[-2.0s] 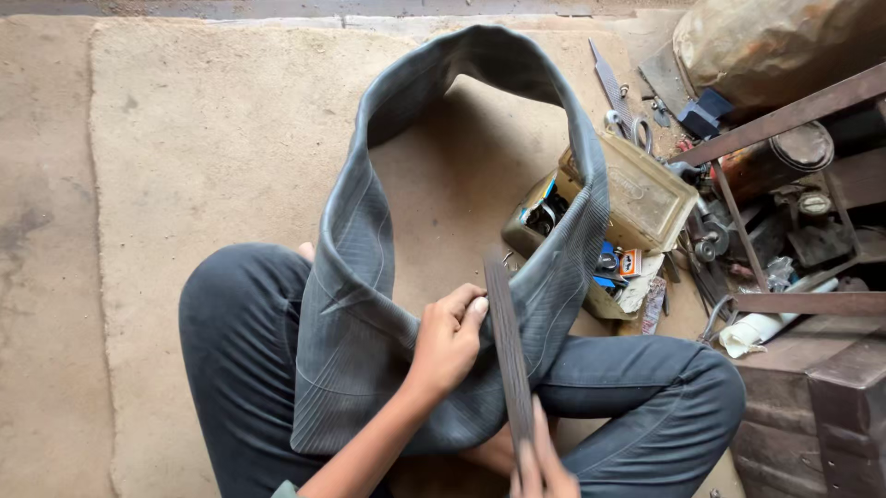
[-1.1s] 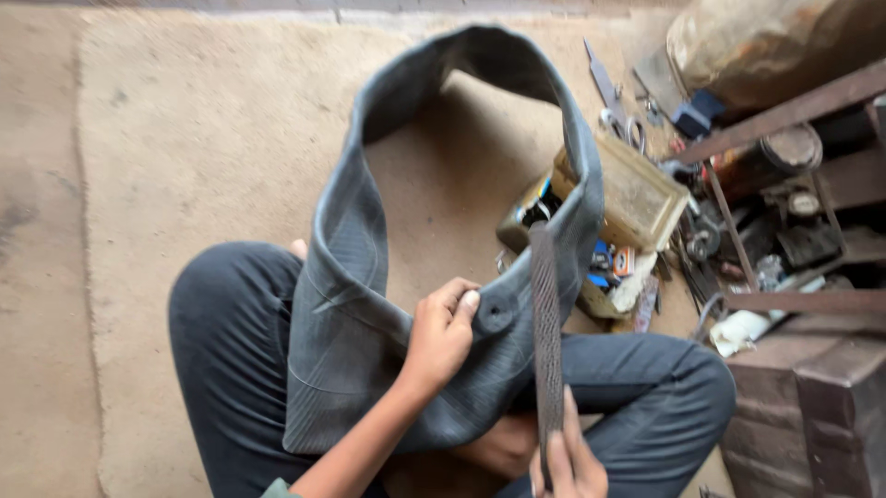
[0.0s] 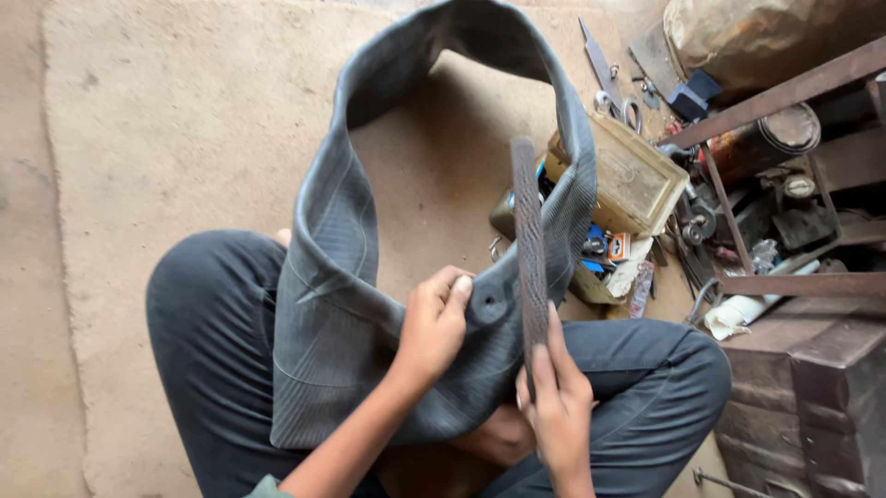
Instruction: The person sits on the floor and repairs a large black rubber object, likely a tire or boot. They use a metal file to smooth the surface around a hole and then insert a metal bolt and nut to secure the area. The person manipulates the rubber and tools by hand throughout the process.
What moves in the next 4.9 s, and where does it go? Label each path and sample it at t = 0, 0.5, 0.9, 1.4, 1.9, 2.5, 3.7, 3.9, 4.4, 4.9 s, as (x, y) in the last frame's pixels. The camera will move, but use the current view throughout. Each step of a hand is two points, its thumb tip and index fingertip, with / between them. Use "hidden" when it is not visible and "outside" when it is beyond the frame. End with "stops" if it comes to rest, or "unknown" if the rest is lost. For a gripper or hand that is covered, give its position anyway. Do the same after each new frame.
long metal file: (530, 266) (505, 260) (512, 365) (533, 355) (521, 377) (521, 315) (519, 322) (486, 352) (492, 364) (501, 351)
left hand: (467, 277)/(476, 285) (464, 279)/(476, 290) (466, 274)/(485, 285) (474, 343)/(443, 274) (461, 327)/(453, 316) (452, 325)/(453, 308) (453, 321)/(446, 303) (450, 325)/(448, 303) (457, 328)/(456, 302) (457, 321)/(459, 303)
right hand: (537, 354)/(546, 310) (515, 352)/(525, 310) (537, 414)/(541, 370) (554, 442)/(555, 400) (537, 469)/(544, 430) (531, 400)/(535, 356) (520, 388)/(530, 343) (493, 408)/(505, 367) (509, 407)/(521, 360) (505, 455)/(528, 402)

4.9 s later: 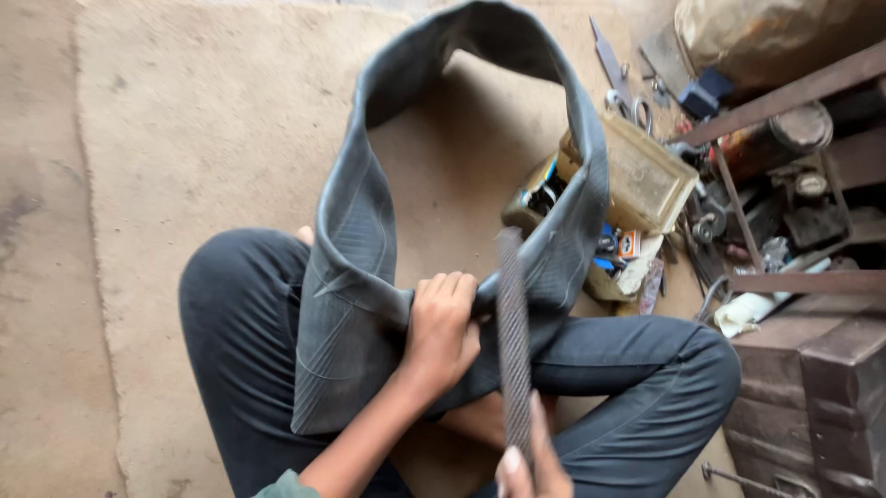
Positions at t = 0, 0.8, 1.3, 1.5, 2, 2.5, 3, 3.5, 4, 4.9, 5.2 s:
long metal file: (514, 349) (493, 291) (505, 358) (532, 254) (502, 322) (510, 378) (529, 359) (519, 276) (487, 273) (515, 383) (497, 282)
left hand: (471, 319)/(473, 302) (463, 331)/(472, 306) (474, 329)/(482, 306) (488, 324)/(485, 311) (475, 310)/(474, 294) (474, 316)/(482, 293) (493, 325)/(470, 295) (491, 327)/(474, 299) (492, 355)/(483, 306) (487, 356)/(479, 308) (494, 355)/(482, 308)
right hand: (520, 451)/(542, 398) (497, 389)/(508, 338) (511, 426)/(527, 375) (524, 329)/(539, 285) (511, 397)/(518, 349) (522, 405)/(529, 360) (542, 425)/(550, 374) (534, 375)/(538, 325) (507, 378)/(513, 326) (533, 440)/(541, 392) (516, 379)/(527, 331)

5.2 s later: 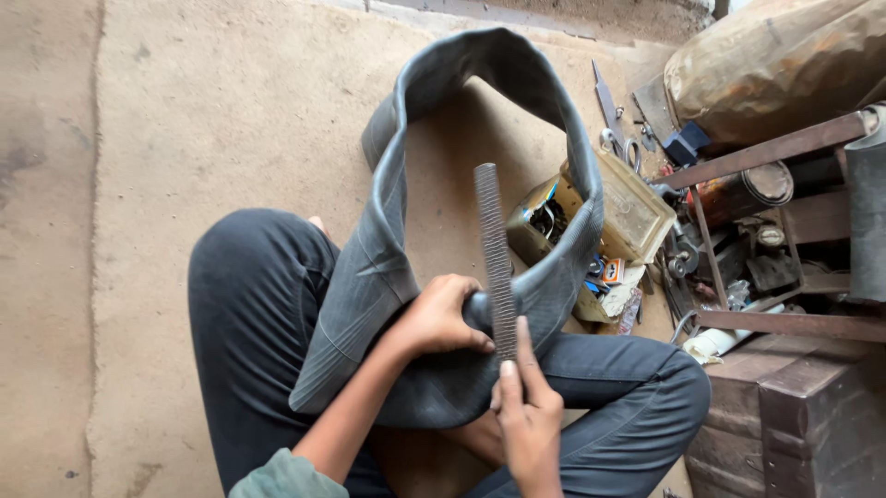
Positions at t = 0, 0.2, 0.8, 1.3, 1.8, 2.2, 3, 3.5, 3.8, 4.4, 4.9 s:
long metal file: (498, 279) (527, 340) (520, 325) (519, 283) (512, 284) (504, 341) (499, 276) (507, 290) (533, 309) (522, 289) (523, 265)
left hand: (488, 348)/(480, 303) (488, 346)/(478, 301) (487, 338)/(472, 298) (492, 341)/(478, 299) (491, 335)/(474, 299) (489, 329)/(484, 289) (489, 334)/(490, 292) (492, 326)/(478, 307) (495, 334)/(481, 313) stops
right hand: (505, 374)/(521, 330) (538, 436)/(548, 392) (527, 421)/(539, 377) (523, 374)/(532, 329) (508, 369)/(524, 329) (505, 420)/(518, 375) (518, 357)/(528, 315) (520, 370)/(530, 329) (540, 402)/(548, 359) (528, 383)/(543, 339) (524, 351)/(536, 310)

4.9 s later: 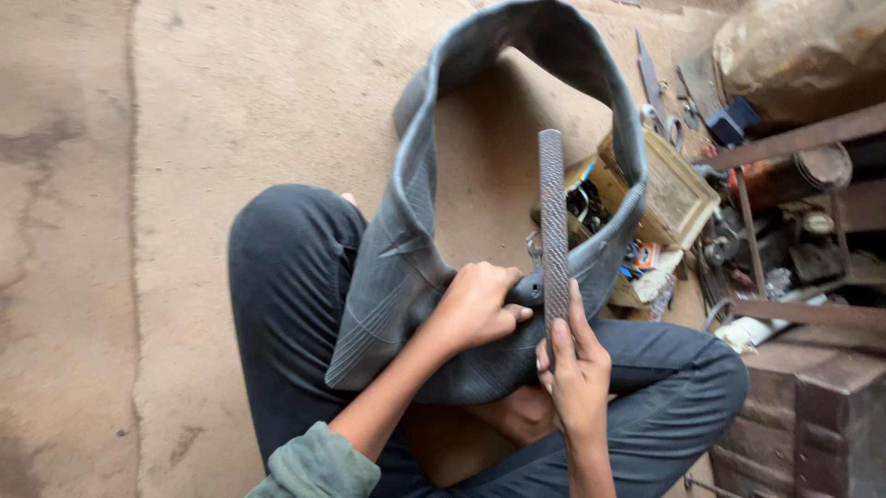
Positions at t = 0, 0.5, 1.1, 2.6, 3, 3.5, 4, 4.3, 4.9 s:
black rubber inner tube: (396, 279) (396, 280) (393, 278) (387, 272) (387, 275) (372, 268) (368, 262) (373, 259) (358, 254)
long metal file: (555, 246) (538, 270) (532, 262) (561, 286) (527, 265) (824, 392) (703, 372) (681, 324) (681, 324)
bolt-like metal valve stem: hidden hidden hidden hidden hidden hidden (595, 306) (595, 306) (551, 301)
left hand: (527, 313)/(513, 296) (522, 311)/(508, 291) (518, 309)/(500, 289) (520, 306)/(509, 278) (515, 306)/(507, 272) (512, 270)/(487, 251) (470, 223)/(471, 222) (457, 221)/(464, 226) (413, 198)/(442, 218)
right hand: (553, 334)/(566, 293) (539, 351)/(551, 312) (540, 342)/(554, 305) (565, 377)/(578, 337) (535, 328)/(549, 289) (766, 448)/(772, 429) (685, 437)/(678, 424) (694, 416)/(688, 407) (558, 303)/(555, 304)

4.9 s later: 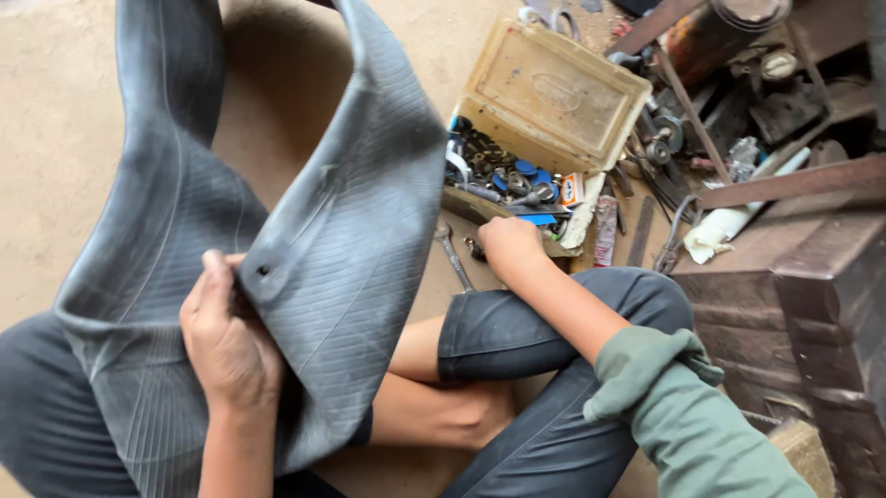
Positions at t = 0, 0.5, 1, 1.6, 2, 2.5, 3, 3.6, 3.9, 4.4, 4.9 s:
black rubber inner tube: (155, 360) (166, 362) (190, 358) (205, 353) (207, 351) (208, 349) (211, 350) (211, 356) (210, 353) (206, 362) (202, 364)
bolt-like metal valve stem: (478, 249) (512, 246) (366, 309) (337, 310) (351, 298) (346, 302) (366, 293) (358, 295) (354, 301) (426, 296) (390, 306)
left hand: (205, 255)/(257, 257) (313, 285)/(317, 271) (342, 291)/(327, 274) (367, 315)/(331, 263) (372, 305)/(332, 266) (366, 301)/(339, 276) (357, 288)/(338, 289) (345, 290)/(339, 287) (343, 289)/(336, 287) (363, 310)/(327, 289) (363, 303)/(346, 312)
right hand: (495, 240)/(493, 242) (519, 264)/(524, 234) (379, 317)/(392, 304) (380, 303)/(385, 283) (394, 291)/(399, 273) (387, 288)/(397, 271) (394, 281)/(415, 284) (378, 290)/(396, 298) (364, 291)/(391, 311) (437, 284)/(470, 298) (403, 304)/(426, 300)

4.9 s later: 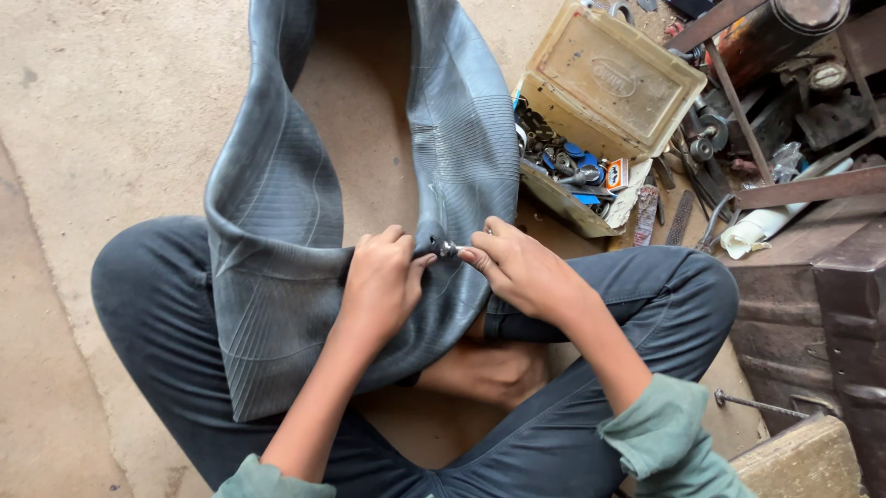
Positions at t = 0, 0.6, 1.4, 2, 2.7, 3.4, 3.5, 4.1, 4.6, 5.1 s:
bolt-like metal valve stem: (458, 249) (444, 238) (436, 242) (435, 247) (443, 244) (440, 239) (438, 239) (434, 224) (429, 232) (423, 224)
left hand: (426, 255)/(409, 262) (421, 258)/(405, 251) (430, 251)/(395, 253) (429, 262)/(393, 254) (434, 262)/(407, 248) (423, 246)/(412, 238) (420, 243)/(411, 233) (419, 239)/(408, 226) (410, 235)/(404, 224) (408, 238)/(401, 226)
right hand: (463, 256)/(481, 258) (448, 247)/(456, 245) (445, 239)/(453, 247) (441, 249)/(457, 249) (445, 249)/(470, 244) (439, 242)/(449, 242) (437, 243)/(448, 243) (434, 224)/(461, 217) (429, 232)/(448, 241) (421, 227)/(463, 218)

